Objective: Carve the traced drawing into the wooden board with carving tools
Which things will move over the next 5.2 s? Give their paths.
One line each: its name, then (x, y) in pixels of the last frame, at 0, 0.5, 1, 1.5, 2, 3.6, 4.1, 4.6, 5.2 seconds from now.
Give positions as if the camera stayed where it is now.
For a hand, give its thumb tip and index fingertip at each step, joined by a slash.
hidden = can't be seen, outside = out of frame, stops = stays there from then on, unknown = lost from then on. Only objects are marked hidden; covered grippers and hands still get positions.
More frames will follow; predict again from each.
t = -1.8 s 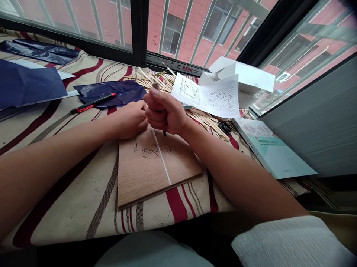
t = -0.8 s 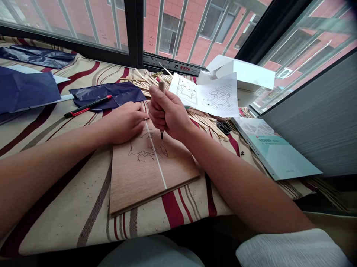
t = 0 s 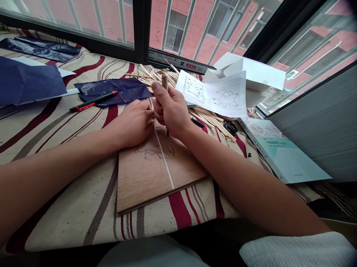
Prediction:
wooden-handled carving tool: (166, 105) (167, 106) (168, 107) (178, 103) (173, 106) (166, 107) (168, 107) (175, 104) (172, 106)
right hand: (148, 70)/(164, 97) (146, 78)/(161, 97) (150, 79)/(165, 102) (168, 65)/(178, 101) (167, 64)/(174, 98) (148, 75)/(163, 101) (153, 74)/(168, 104) (158, 65)/(173, 102) (160, 65)/(172, 100)

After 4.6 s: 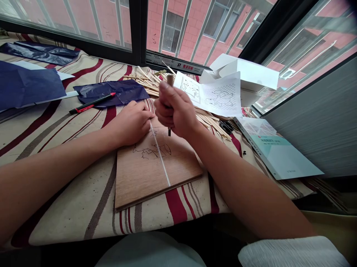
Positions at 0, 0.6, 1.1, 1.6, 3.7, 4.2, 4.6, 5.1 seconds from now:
wooden-handled carving tool: (170, 105) (167, 107) (164, 107) (165, 107) (161, 110) (165, 110) (160, 111) (185, 97)
right hand: (152, 69)/(168, 103) (154, 69)/(168, 101) (147, 75)/(163, 101) (150, 74)/(163, 103) (139, 82)/(158, 107) (151, 81)/(164, 109) (147, 79)/(163, 110) (180, 59)/(183, 96)

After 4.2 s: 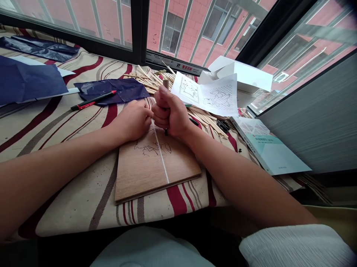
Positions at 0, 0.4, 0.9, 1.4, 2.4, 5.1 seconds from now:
wooden-handled carving tool: (166, 108) (162, 108) (186, 96) (172, 104) (159, 98) (156, 99)
right hand: (153, 79)/(165, 106) (150, 78)/(164, 108) (182, 60)/(184, 95) (165, 70)/(174, 101) (146, 71)/(157, 94) (138, 69)/(158, 98)

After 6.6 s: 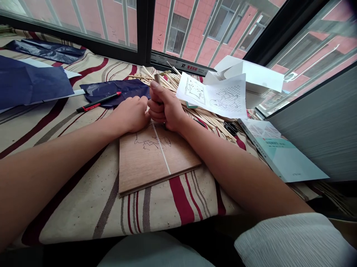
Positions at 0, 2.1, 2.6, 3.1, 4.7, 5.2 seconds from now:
right hand: (149, 72)/(161, 101) (141, 74)/(156, 100) (148, 75)/(159, 97) (157, 79)/(165, 101) (148, 74)/(160, 102) (148, 75)/(161, 101)

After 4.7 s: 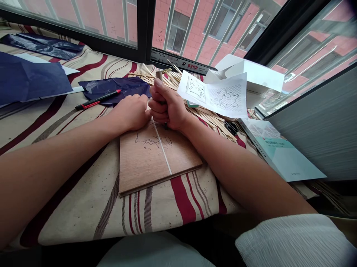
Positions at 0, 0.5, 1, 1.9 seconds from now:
wooden-handled carving tool: (162, 100) (163, 100) (164, 100) (171, 101)
right hand: (149, 71)/(162, 100) (149, 72)/(162, 99) (151, 74)/(163, 97) (161, 73)/(169, 93)

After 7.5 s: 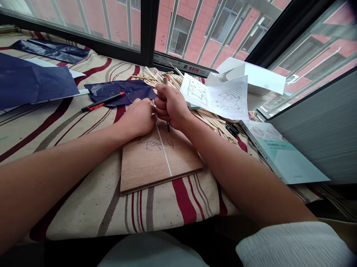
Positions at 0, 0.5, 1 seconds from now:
right hand: (153, 78)/(166, 98) (156, 81)/(169, 100) (157, 72)/(172, 99)

